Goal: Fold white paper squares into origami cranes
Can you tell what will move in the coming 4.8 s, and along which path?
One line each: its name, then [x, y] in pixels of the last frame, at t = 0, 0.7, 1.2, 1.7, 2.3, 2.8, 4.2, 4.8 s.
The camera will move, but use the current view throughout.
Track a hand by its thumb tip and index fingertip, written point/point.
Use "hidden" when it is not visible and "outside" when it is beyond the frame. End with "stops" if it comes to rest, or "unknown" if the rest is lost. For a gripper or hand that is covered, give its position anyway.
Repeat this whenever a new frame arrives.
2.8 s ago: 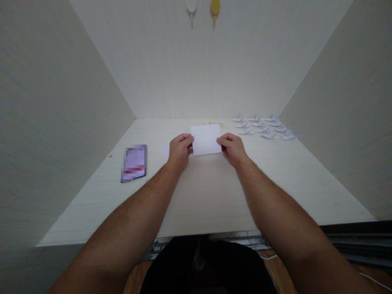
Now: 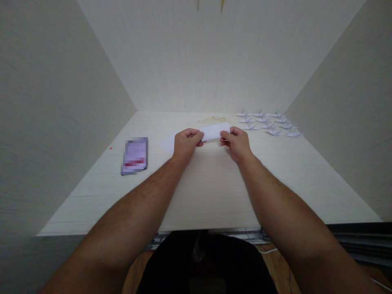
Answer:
white paper square: [214, 132] [214, 132] [214, 132] [212, 136] [217, 157] [215, 147] [213, 148] [217, 144]
left hand: [205, 132]/[201, 135] [204, 132]/[202, 136] [204, 132]/[201, 136] [201, 134]/[200, 138] [210, 147]/[207, 150] [211, 140]/[206, 144] [210, 141]/[203, 146] [213, 146]/[209, 150]
right hand: [220, 132]/[226, 136] [220, 132]/[227, 136] [220, 132]/[226, 136] [221, 131]/[223, 126] [212, 149]/[215, 149] [214, 138]/[219, 140] [212, 138]/[218, 141] [218, 133]/[224, 137]

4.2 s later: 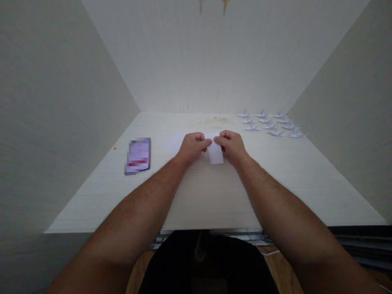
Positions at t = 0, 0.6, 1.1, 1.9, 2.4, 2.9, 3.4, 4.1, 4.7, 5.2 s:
white paper square: [214, 149] [219, 145] [222, 140] [211, 136] [211, 144] [211, 142] [212, 143] [211, 141] [211, 142] [204, 138]
left hand: [212, 141]/[205, 147] [215, 146]/[211, 151] [213, 150]/[211, 152] [202, 133]/[200, 134] [209, 141]/[209, 143] [204, 137]/[204, 139] [208, 140]/[208, 141] [201, 138]/[201, 139] [209, 139]/[208, 140] [199, 133]/[199, 134]
right hand: [214, 139]/[219, 141] [220, 133]/[226, 137] [227, 128]/[233, 135] [217, 138]/[223, 139] [213, 142]/[213, 143] [220, 137]/[221, 138] [214, 138]/[215, 141] [218, 135]/[219, 138] [214, 138]/[215, 140] [223, 137]/[223, 139]

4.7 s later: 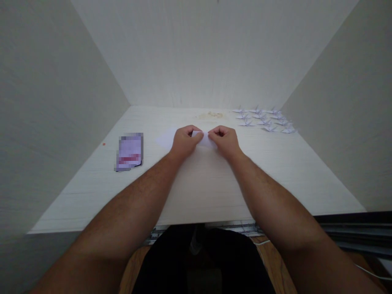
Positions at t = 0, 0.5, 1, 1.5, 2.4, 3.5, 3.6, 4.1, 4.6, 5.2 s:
white paper square: [206, 138] [199, 133] [203, 139] [201, 139] [205, 141] [206, 142] [206, 142] [203, 141] [205, 138] [205, 138]
left hand: [203, 135]/[203, 135] [193, 128]/[193, 129] [203, 132]/[198, 133] [201, 131]/[198, 135] [204, 136]/[202, 137] [203, 138]/[203, 138] [203, 138]/[203, 139] [201, 136]/[201, 137] stops
right hand: [209, 134]/[210, 136] [218, 133]/[218, 135] [208, 137]/[206, 132] [206, 139]/[209, 139] [209, 136]/[211, 137] [210, 136]/[211, 139] [210, 136]/[211, 139] [207, 135]/[211, 140] [205, 133]/[209, 132] [206, 133]/[210, 135]

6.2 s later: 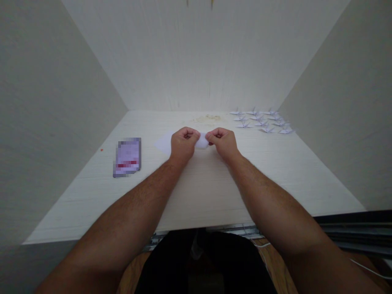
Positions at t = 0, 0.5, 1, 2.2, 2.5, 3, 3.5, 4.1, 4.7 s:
right hand: [205, 135]/[208, 137] [203, 135]/[207, 139] [203, 138]/[207, 142] [208, 136]/[208, 138] [207, 140]/[210, 144] [206, 140]/[209, 144] [205, 139]/[209, 143] [207, 142]/[200, 139] [202, 139]/[207, 145]

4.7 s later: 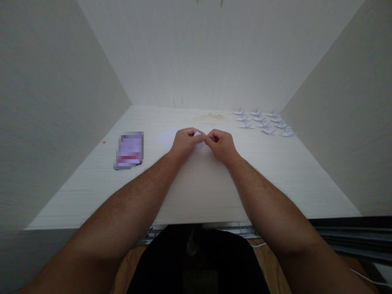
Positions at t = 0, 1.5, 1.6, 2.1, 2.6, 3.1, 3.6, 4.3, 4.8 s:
left hand: [207, 137]/[204, 137] [202, 135]/[200, 135] [201, 134]/[200, 134] [205, 136]/[203, 136] [206, 136]/[203, 137] [201, 129]/[201, 133] [202, 131]/[204, 132] [202, 133]/[202, 129] [200, 132]/[198, 132]
right hand: [203, 137]/[208, 144] [205, 140]/[202, 141] [206, 141]/[201, 140] [204, 139]/[205, 143] [205, 138]/[207, 143] [207, 135]/[209, 136] stops

